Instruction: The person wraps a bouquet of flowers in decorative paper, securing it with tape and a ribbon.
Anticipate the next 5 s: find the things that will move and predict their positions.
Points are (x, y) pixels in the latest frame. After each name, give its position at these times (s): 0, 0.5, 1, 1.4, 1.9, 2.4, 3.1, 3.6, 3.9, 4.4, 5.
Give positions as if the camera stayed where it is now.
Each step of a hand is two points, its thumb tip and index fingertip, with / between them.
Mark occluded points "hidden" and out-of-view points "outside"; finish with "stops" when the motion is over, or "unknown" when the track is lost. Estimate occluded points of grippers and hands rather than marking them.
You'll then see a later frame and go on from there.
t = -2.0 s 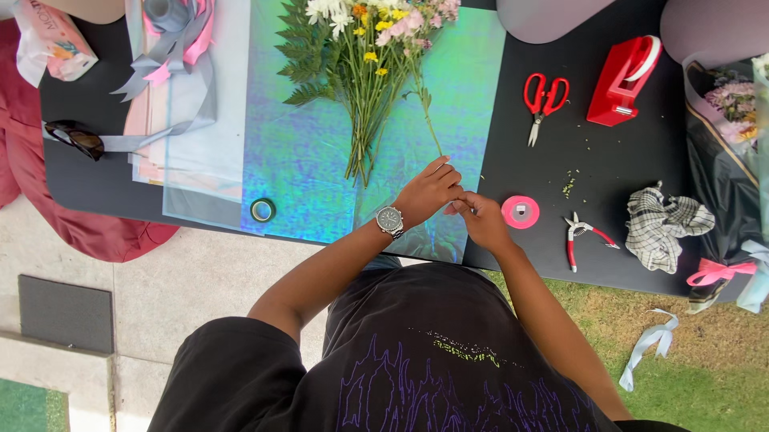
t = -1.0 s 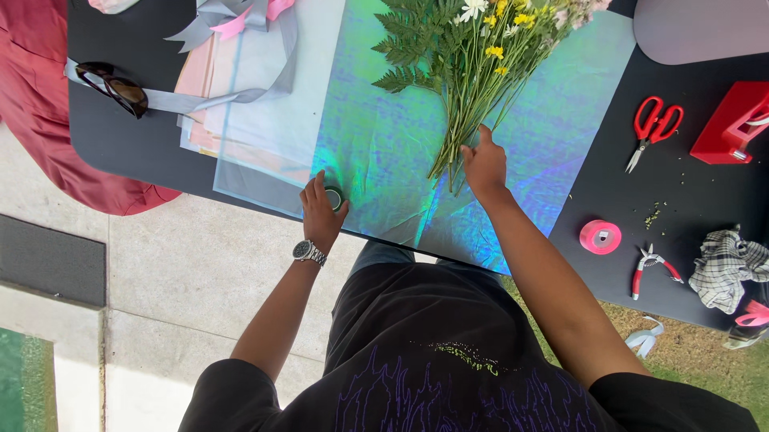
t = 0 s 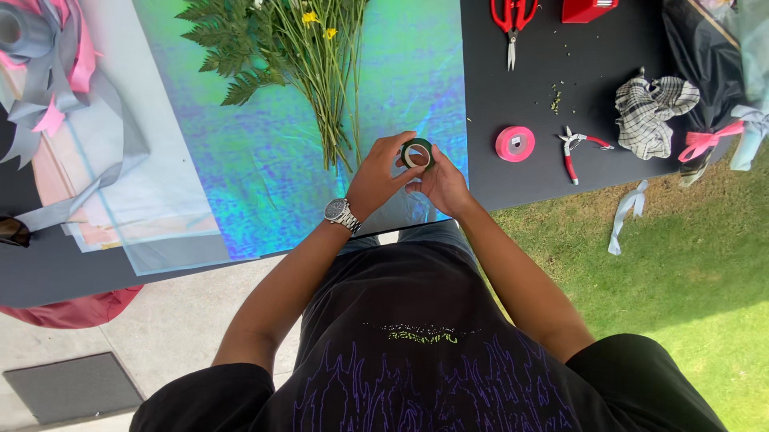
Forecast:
green floral tape roll: (417, 155) (466, 158) (469, 157) (470, 161) (503, 143) (525, 144) (530, 150) stops
iridescent wrapping paper sheet: (318, 102) (318, 102) (318, 102) (318, 102) (318, 102) (318, 102) (318, 106) (322, 143) (323, 153) (320, 147) (314, 143)
left hand: (422, 165)/(413, 126) (451, 159)/(462, 132) (444, 153)/(452, 137) (441, 154)/(453, 140) (426, 167)/(425, 146) (320, 181)/(320, 176) (235, 187)/(232, 206) (231, 220)/(229, 234) (237, 239)/(237, 254) (277, 211)/(275, 223) (306, 215)/(292, 203)
right hand: (435, 146)/(407, 141) (458, 186)/(462, 139) (482, 172)/(471, 155) (477, 171)/(475, 156) (485, 151)/(497, 152) (510, 149)/(539, 127) (444, 145)/(467, 143) (434, 176)/(446, 180) (442, 175)/(453, 172) (408, 188)/(422, 193) (385, 187)/(398, 179)

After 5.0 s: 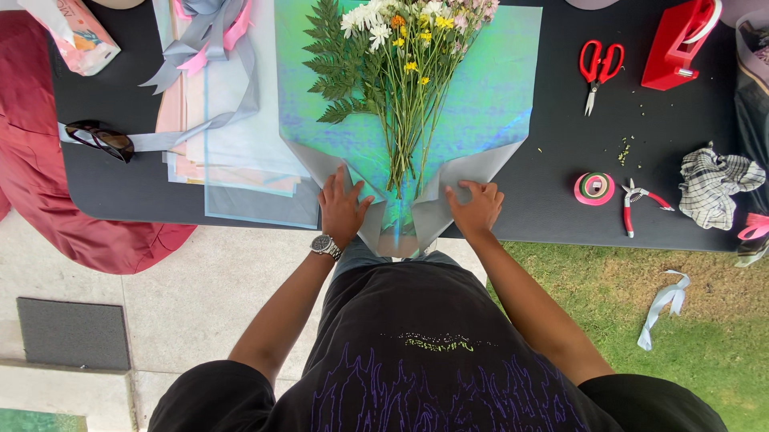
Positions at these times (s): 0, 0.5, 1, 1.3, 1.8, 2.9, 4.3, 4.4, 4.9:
bouquet of mixed flowers: (411, 78) (411, 78) (411, 78) (411, 78) (411, 78) (418, 75) (427, 68) stops
green fern frond: (334, 70) (334, 70) (334, 70) (334, 70) (334, 70) (334, 70) (334, 70) (334, 70) (339, 85)
left hand: (372, 196)/(361, 183) (355, 198)/(319, 185) (386, 187)/(372, 176) (396, 185)/(341, 168) (324, 173)/(281, 185) (315, 204)/(313, 201) (311, 167)/(309, 166) (305, 168)/(285, 160) (389, 121)/(393, 120)
right hand: (448, 190)/(462, 186) (461, 195)/(470, 196) (438, 184)/(449, 172) (443, 194)/(484, 165) (482, 149)/(519, 171) (407, 135)/(446, 128) (401, 140)/(406, 146) (397, 142)/(401, 146) (399, 142)/(427, 136)

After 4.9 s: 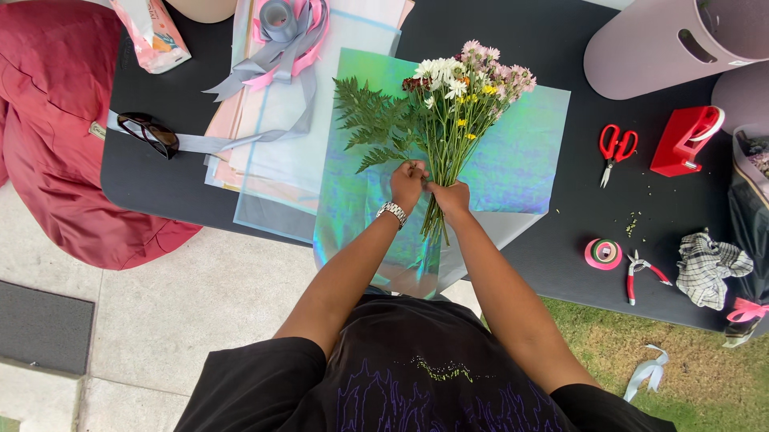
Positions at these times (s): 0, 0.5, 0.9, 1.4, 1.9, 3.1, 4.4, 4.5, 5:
iridescent wrapping paper sheet: (435, 174) (435, 174) (435, 174) (435, 174) (435, 174) (422, 169) (436, 183) (435, 183) (440, 219)
bouquet of mixed flowers: (457, 120) (459, 123) (458, 121) (491, 115) (466, 123) (579, 146) (673, 183) (653, 180) (635, 158)
green fern frond: (375, 124) (412, 109) (411, 108) (395, 122) (406, 147) hidden hidden hidden hidden
left hand: (420, 163)/(424, 164) (431, 181)/(425, 173) (423, 173)/(421, 170) (408, 172)/(413, 169) (424, 180)/(428, 184) (340, 156)/(337, 156) (407, 277)/(403, 274) (407, 284)/(402, 283) (419, 298)/(409, 295)
right hand: (427, 184)/(451, 182) (418, 181)/(417, 180) (419, 187)/(417, 184) (423, 189)/(420, 178) (427, 216)/(425, 202) (501, 222)/(502, 218) (562, 244)/(563, 240) (555, 240)/(553, 239) (549, 223)/(545, 230)

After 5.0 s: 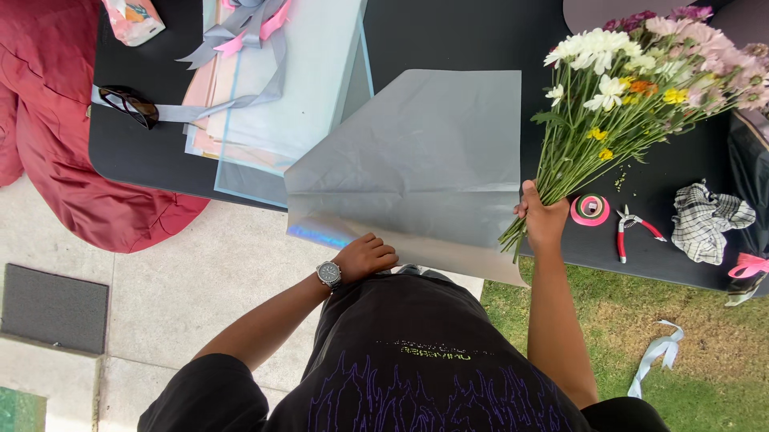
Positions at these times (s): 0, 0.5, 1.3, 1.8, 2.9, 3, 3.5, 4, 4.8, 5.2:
iridescent wrapping paper sheet: (415, 180) (418, 142) (397, 118) (405, 112) (421, 145) (422, 148) (432, 139) (452, 130) (455, 139) (454, 153)
bouquet of mixed flowers: (613, 106) (696, 91) (507, 84) (481, 50) (447, 68) (440, 70) (445, 76) (457, 66) (456, 76) (449, 76)
left hand: (399, 263)/(390, 260) (389, 116)/(375, 117) (398, 169)/(396, 184) (382, 151)/(382, 154) (345, 186)/(343, 187) (345, 191)/(340, 190) (376, 173)/(381, 190) (440, 155)/(433, 167) (427, 180)/(405, 144) (419, 183)/(398, 151)
right hand: (530, 182)/(526, 190) (617, 164)/(624, 177) (455, 159)/(451, 172) (442, 139)/(443, 148) (415, 141)/(419, 148) (412, 140)/(424, 151) (417, 149)/(439, 136) (421, 156)/(434, 147) (446, 158)/(436, 171) (426, 148)/(425, 167)

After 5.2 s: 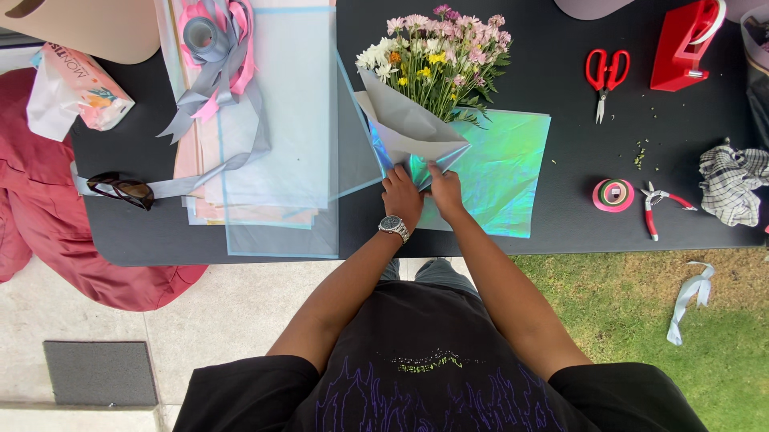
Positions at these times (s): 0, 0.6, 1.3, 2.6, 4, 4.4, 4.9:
iridescent wrapping paper sheet: (457, 162) (448, 152) (448, 154) (448, 147) (438, 145) (442, 143) (442, 157)
bouquet of mixed flowers: (435, 82) (438, 85) (444, 83) (453, 83) (435, 78) (438, 79) (430, 77)
grey satin ribbon roll: (204, 38) hidden hidden (209, 39) (282, 49) stops
left hand: (425, 194)/(397, 168) (419, 176)/(429, 125) (332, 147)/(298, 130) (240, 68)/(209, 46) (361, 133)/(354, 109) (417, 184)/(394, 148) (404, 167)/(382, 143)
right hand: (426, 162)/(429, 181) (431, 163)/(429, 167) (424, 162)/(424, 177) (413, 165)/(439, 159) (399, 156)/(430, 140) (402, 154)/(430, 152) (444, 162)/(439, 162)

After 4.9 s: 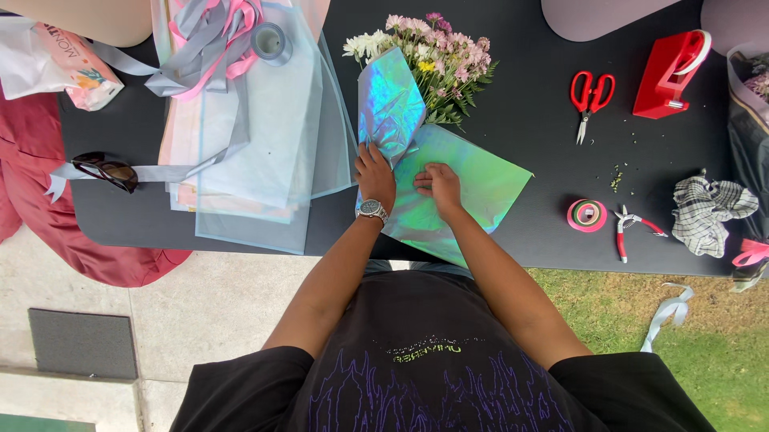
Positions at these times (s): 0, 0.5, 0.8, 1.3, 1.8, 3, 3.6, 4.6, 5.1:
iridescent wrapping paper sheet: (427, 162) (422, 160) (420, 160) (414, 171) (423, 164) (417, 145) (425, 145) (466, 72) (443, 64)
bouquet of mixed flowers: (421, 82) (412, 78) (410, 74) (424, 96) (463, 102) (507, 74) (519, 82) (649, 20) outside
left hand: (390, 168)/(368, 143) (382, 168)/(359, 140) (388, 166)/(368, 143) (380, 194)/(363, 163) (374, 213)/(369, 188) (382, 183)/(394, 177) (410, 177)/(411, 180) (422, 174)/(426, 145) (425, 152)/(412, 88)
right hand: (427, 167)/(423, 166) (388, 176)/(390, 160) (383, 152)/(383, 159) (372, 162)/(377, 167) (396, 158)/(400, 173) (429, 130)/(435, 135) (434, 123)/(449, 130) (469, 92)/(473, 109) (432, 111)/(454, 84)

